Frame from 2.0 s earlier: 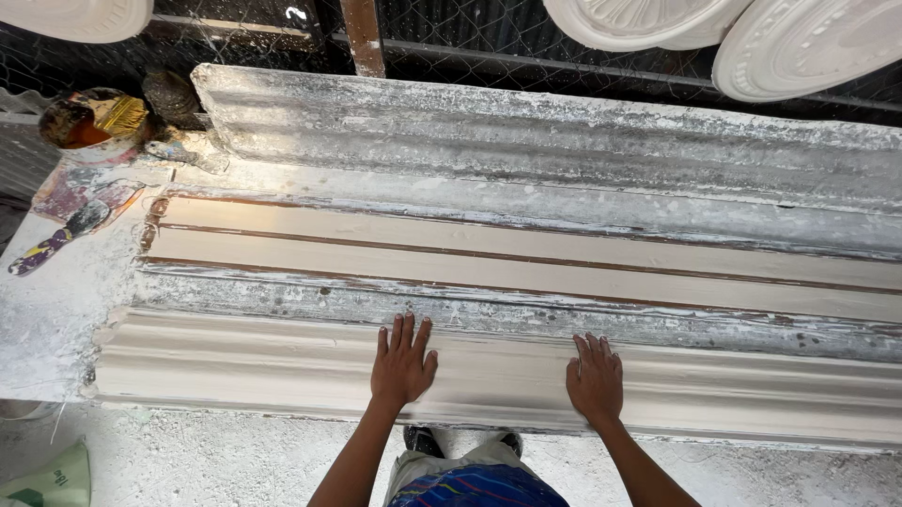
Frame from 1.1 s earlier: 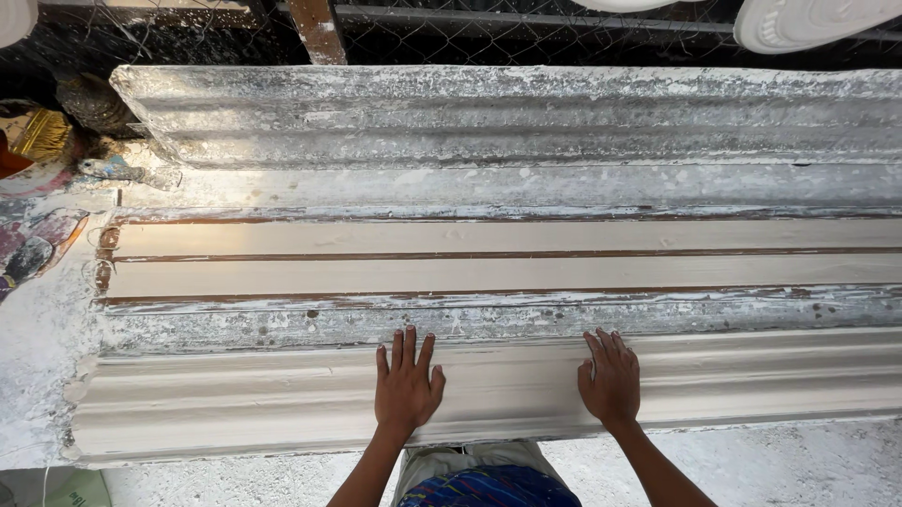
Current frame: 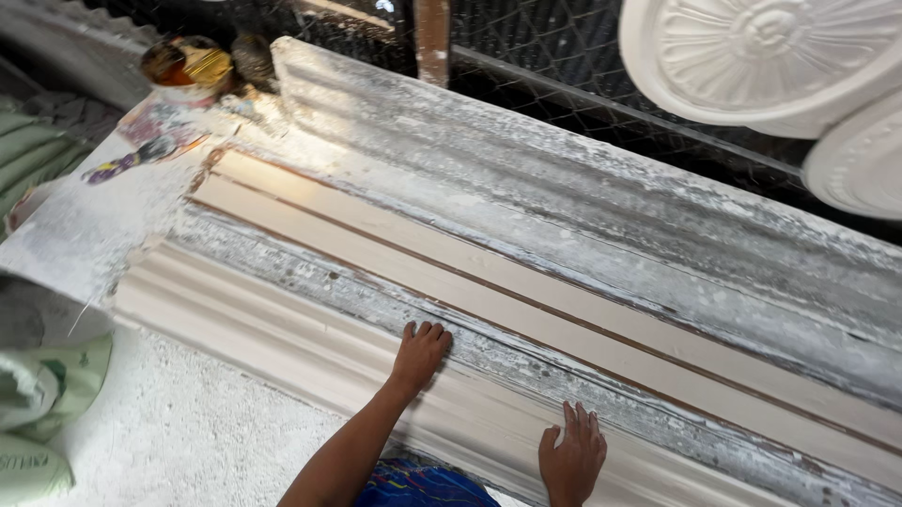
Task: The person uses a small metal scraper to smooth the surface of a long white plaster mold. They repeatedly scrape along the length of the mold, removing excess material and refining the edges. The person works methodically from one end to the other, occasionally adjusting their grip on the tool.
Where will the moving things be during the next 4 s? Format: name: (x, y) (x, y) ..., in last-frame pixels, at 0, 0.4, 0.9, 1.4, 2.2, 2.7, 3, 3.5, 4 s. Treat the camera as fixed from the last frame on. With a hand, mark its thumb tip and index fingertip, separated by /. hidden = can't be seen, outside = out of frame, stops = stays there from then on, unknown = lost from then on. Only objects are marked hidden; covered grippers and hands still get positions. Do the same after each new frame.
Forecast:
small metal scraper with purple handle: (130, 161) (130, 161) (130, 161) (143, 148) (249, 254) (408, 318) (499, 347) (504, 347) (538, 367)
left hand: (435, 347)/(444, 339) (341, 321)/(338, 300) (153, 184)/(128, 163) (133, 162)/(119, 142) (220, 243)/(246, 241) (390, 310)/(401, 310) (483, 344)/(487, 343) (501, 342)/(520, 345) (533, 372)/(552, 364)
right hand: (555, 428)/(567, 404) (527, 402)/(536, 384) (298, 301)/(309, 280) (300, 291)/(314, 269) (386, 371)/(417, 365) (425, 379)/(461, 383) (445, 392)/(481, 394) (574, 483)/(635, 500) (585, 490)/(641, 506)

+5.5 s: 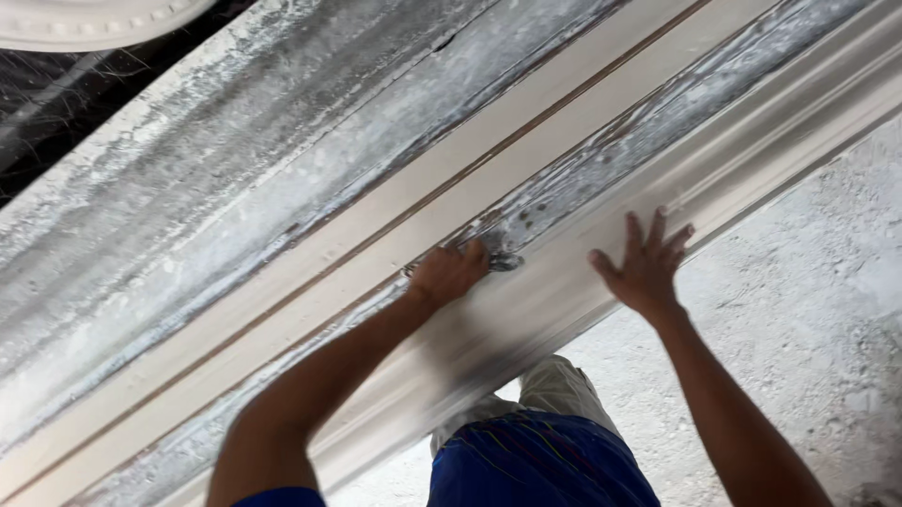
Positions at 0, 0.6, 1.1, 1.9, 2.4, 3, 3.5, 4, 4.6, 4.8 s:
small metal scraper with purple handle: (485, 262) (584, 174) (631, 159) (694, 124) (776, 59) outside outside outside outside outside
left hand: (473, 268)/(479, 254) (574, 192)/(568, 181) (622, 166)/(613, 159) (676, 137)/(688, 120) (763, 75)/(768, 55) (853, 5)/(844, 2) outside outside outside outside
right hand: (594, 262)/(635, 219) (597, 247)/(631, 207) (629, 283)/(625, 236) (850, 97)/(890, 58) outside outside outside outside outside outside

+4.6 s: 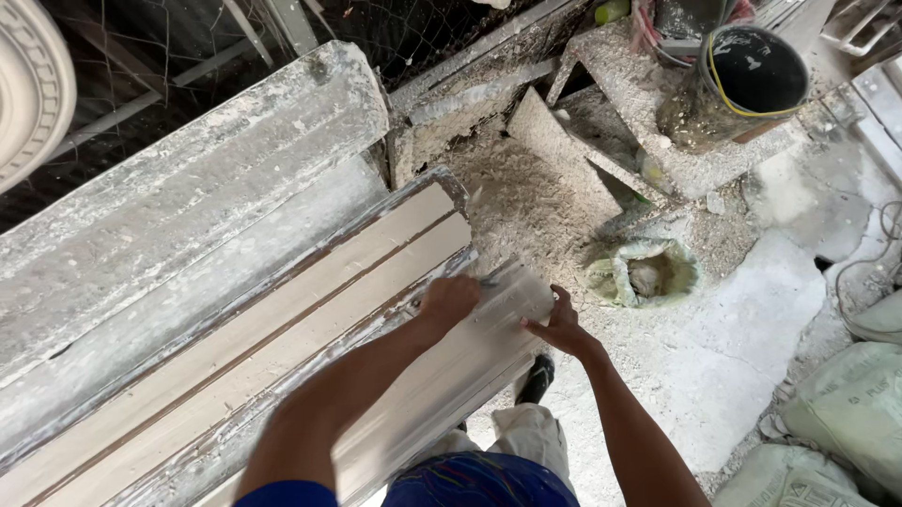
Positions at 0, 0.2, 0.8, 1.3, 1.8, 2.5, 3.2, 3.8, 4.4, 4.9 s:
small metal scraper with purple handle: (476, 284) (527, 260) (599, 329) (618, 308) (636, 306) (640, 294) (618, 287) (592, 278) (575, 278) (567, 272)
left hand: (475, 290)/(473, 288) (520, 263)/(515, 259) (554, 328)/(562, 329) (476, 308)/(455, 296) (481, 308)/(460, 294) (478, 306)/(460, 292) (483, 304)/(464, 289) stops
right hand: (521, 325)/(557, 287) (519, 326)/(549, 289) (627, 350)/(604, 326) (634, 318)/(624, 308) (635, 310)/(624, 301) (636, 299)/(627, 292) (617, 296)/(607, 290) (602, 295)/(592, 290) (589, 289)/(583, 282) (577, 284)/(572, 273)

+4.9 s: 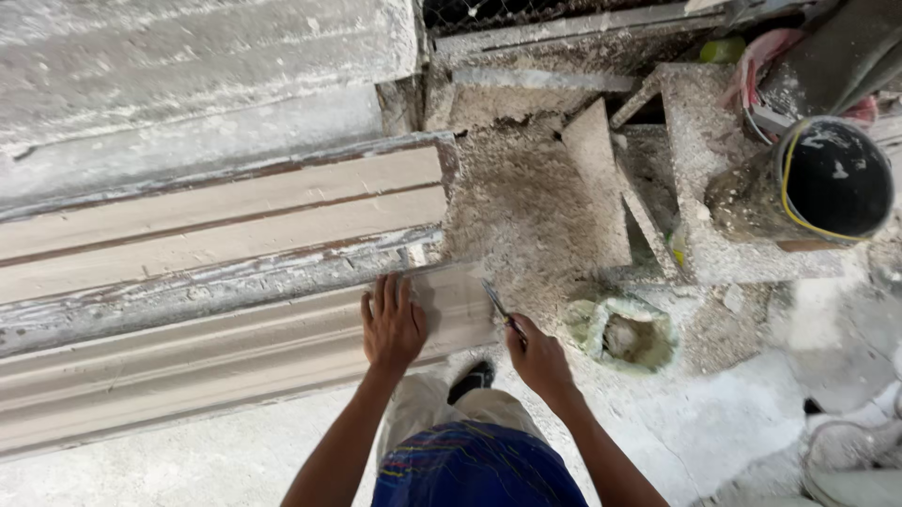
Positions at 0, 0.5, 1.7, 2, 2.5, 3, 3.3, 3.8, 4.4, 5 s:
small metal scraper with purple handle: (506, 315) (475, 296) (555, 371) (539, 369) (523, 365) (511, 320) (510, 311) (528, 329) (538, 380) (522, 357)
right hand: (508, 333)/(511, 319) (464, 325)/(479, 304) (554, 384)/(550, 374) (535, 380)/(533, 371) (528, 374)/(527, 365) (519, 338)/(517, 333) (522, 326)/(521, 322) (536, 342)/(533, 331) (548, 389)/(543, 381) (535, 370)/(528, 363)

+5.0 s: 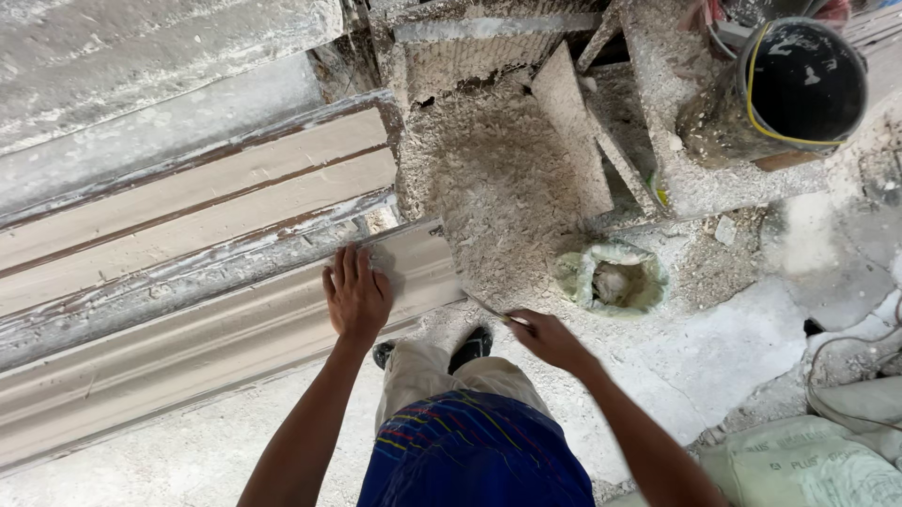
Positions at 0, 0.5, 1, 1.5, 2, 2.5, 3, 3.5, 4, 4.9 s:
small metal scraper with purple handle: (500, 315) (508, 321) (513, 280) (540, 275) outside outside outside outside outside outside
left hand: (376, 270)/(363, 249) (372, 268)/(359, 246) (378, 270)/(361, 248) (324, 431)/(304, 405) outside outside outside outside outside outside
right hand: (514, 326)/(508, 320) (509, 327)/(503, 316) (517, 296)/(504, 293) (517, 271)/(514, 282) outside outside outside outside outside outside

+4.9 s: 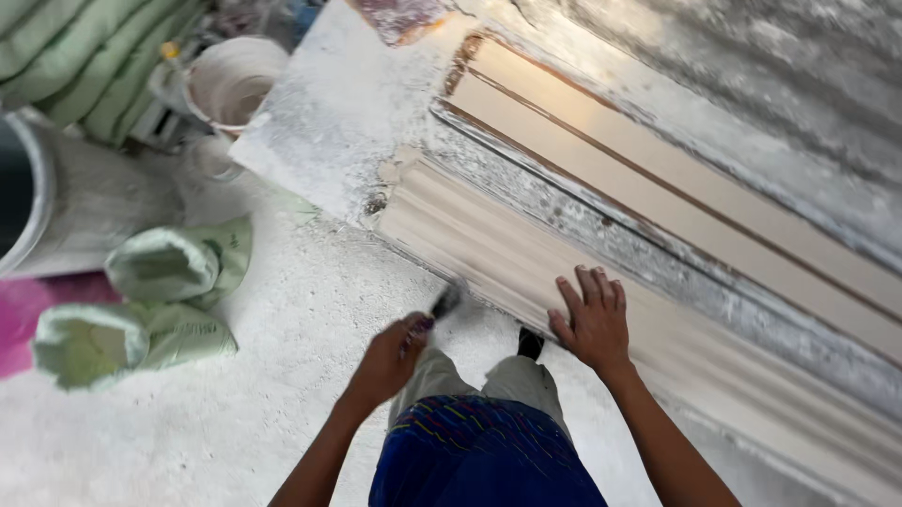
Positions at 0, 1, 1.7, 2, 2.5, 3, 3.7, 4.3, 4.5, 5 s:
small metal scraper with purple handle: (434, 313) (536, 361) (672, 458) outside outside outside outside outside outside outside
left hand: (420, 331)/(426, 311) (510, 367)/(524, 365) (652, 464)/(659, 456) outside outside outside outside outside outside outside
right hand: (555, 311)/(560, 280) (586, 410)/(605, 376) (731, 505)/(771, 489) outside outside outside outside outside outside outside

